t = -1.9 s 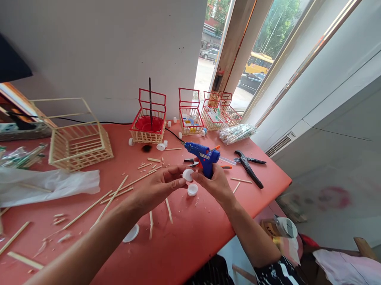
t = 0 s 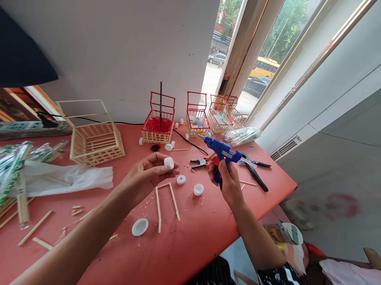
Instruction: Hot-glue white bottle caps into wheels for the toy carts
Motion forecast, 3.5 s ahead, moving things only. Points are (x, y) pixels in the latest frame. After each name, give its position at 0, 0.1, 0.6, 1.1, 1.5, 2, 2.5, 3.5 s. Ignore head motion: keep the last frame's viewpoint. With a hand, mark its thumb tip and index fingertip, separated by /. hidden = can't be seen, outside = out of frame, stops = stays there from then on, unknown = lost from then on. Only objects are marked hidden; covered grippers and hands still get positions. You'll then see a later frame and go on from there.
blue hot glue gun: (223, 151) (221, 151) (206, 161) (197, 163) stops
white bottle cap: (169, 163) (171, 165) (166, 159) (157, 153) stops
left hand: (174, 166)/(171, 163) (177, 167)/(173, 165) (172, 163)/(168, 157) (163, 155)/(159, 148) stops
right hand: (220, 158)/(211, 161) (219, 158)/(210, 161) (202, 171)/(193, 175) (191, 171)/(192, 180) (191, 172)/(192, 180) (189, 172)/(192, 179) stops

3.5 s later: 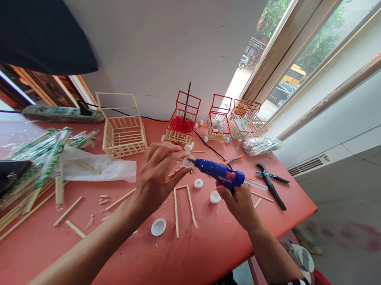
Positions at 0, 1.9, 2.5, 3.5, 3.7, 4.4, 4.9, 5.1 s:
blue hot glue gun: (222, 173) (228, 170) (241, 164) (228, 175) (228, 175) (227, 176) (233, 173) (233, 168)
white bottle cap: (188, 162) (189, 163) (195, 167) (192, 165) stops
left hand: (191, 163)/(191, 154) (193, 165)/(189, 156) (197, 170)/(197, 159) (194, 167)/(196, 157) stops
right hand: (215, 182)/(214, 185) (223, 181)/(223, 193) (240, 174)/(227, 185) (223, 183)/(226, 195) (222, 183)/(224, 192) (220, 184)/(221, 188) (226, 183)/(228, 194) (234, 177)/(227, 190)

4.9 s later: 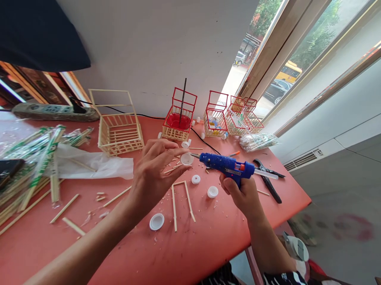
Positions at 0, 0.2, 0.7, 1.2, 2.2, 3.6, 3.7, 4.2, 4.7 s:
blue hot glue gun: (229, 167) (229, 162) (230, 158) (219, 163) (231, 159) (223, 167) stops
white bottle cap: (187, 159) (187, 158) (197, 169) (203, 175) (197, 167) (185, 158) stops
left hand: (190, 162)/(189, 151) (190, 161)/(189, 151) (199, 173)/(200, 160) (201, 179)/(207, 168) (199, 172)/(197, 161) (185, 159)/(191, 152) stops
right hand: (222, 176)/(225, 188) (229, 170)/(224, 184) (219, 166)/(218, 167) (215, 175)/(207, 180) (226, 167)/(214, 172) (221, 176)/(220, 191) stops

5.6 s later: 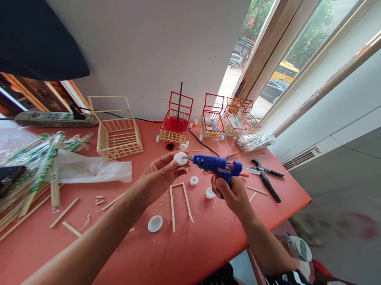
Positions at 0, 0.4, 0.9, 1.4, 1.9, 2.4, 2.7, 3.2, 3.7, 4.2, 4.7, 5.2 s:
left hand: (179, 160)/(185, 153) (178, 160)/(185, 153) (180, 161)/(186, 154) (179, 160)/(184, 153) (179, 161)/(187, 157) (176, 159)/(187, 157) (177, 161)/(186, 164) (182, 165)/(185, 156) (188, 167)/(181, 154) (187, 165)/(179, 154) (188, 165)/(179, 154) (189, 165)/(182, 156)

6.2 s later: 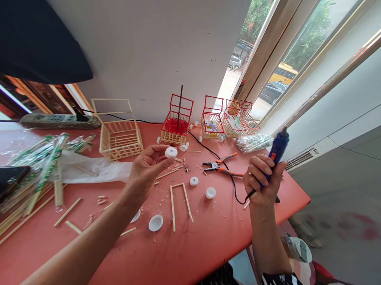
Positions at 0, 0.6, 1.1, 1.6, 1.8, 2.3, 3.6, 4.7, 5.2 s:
blue hot glue gun: (276, 152) (278, 150) (267, 149) (274, 149) (270, 149) (264, 150) (264, 150) (235, 166) (225, 170)
white bottle cap: (171, 152) (163, 148) (174, 155) (189, 153) (197, 155) (198, 157) (194, 160) stops
white bottle cap: (194, 181) (194, 181) (194, 181) (194, 181) (194, 181) (194, 181) (194, 181) (186, 158) (187, 159)
left hand: (178, 158)/(168, 149) (171, 153)/(159, 145) (178, 160)/(171, 153) (192, 159)/(185, 151) (199, 160)/(192, 153) (196, 161)/(196, 155) unknown
right hand: (287, 160)/(268, 166) (288, 159)/(271, 164) (276, 159)/(261, 166) (281, 159)/(265, 165) (275, 158)/(260, 165) (268, 158)/(255, 167) (268, 158)/(254, 167) (225, 174)/(224, 184) (219, 180)/(220, 190)

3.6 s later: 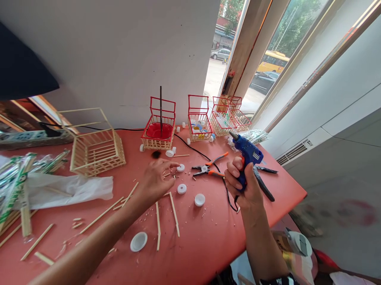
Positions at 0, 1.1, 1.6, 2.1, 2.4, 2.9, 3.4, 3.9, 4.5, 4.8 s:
blue hot glue gun: (247, 152) (218, 171) (207, 177) stops
white bottle cap: (182, 188) (161, 170) (162, 171) (161, 171) (161, 172) (159, 172) (157, 171) (159, 173) stops
right hand: (250, 162)/(240, 171) (207, 182)/(209, 192) (198, 192)/(204, 199) (197, 191)/(204, 198) (197, 191)/(203, 196) (196, 191)/(204, 197) stops

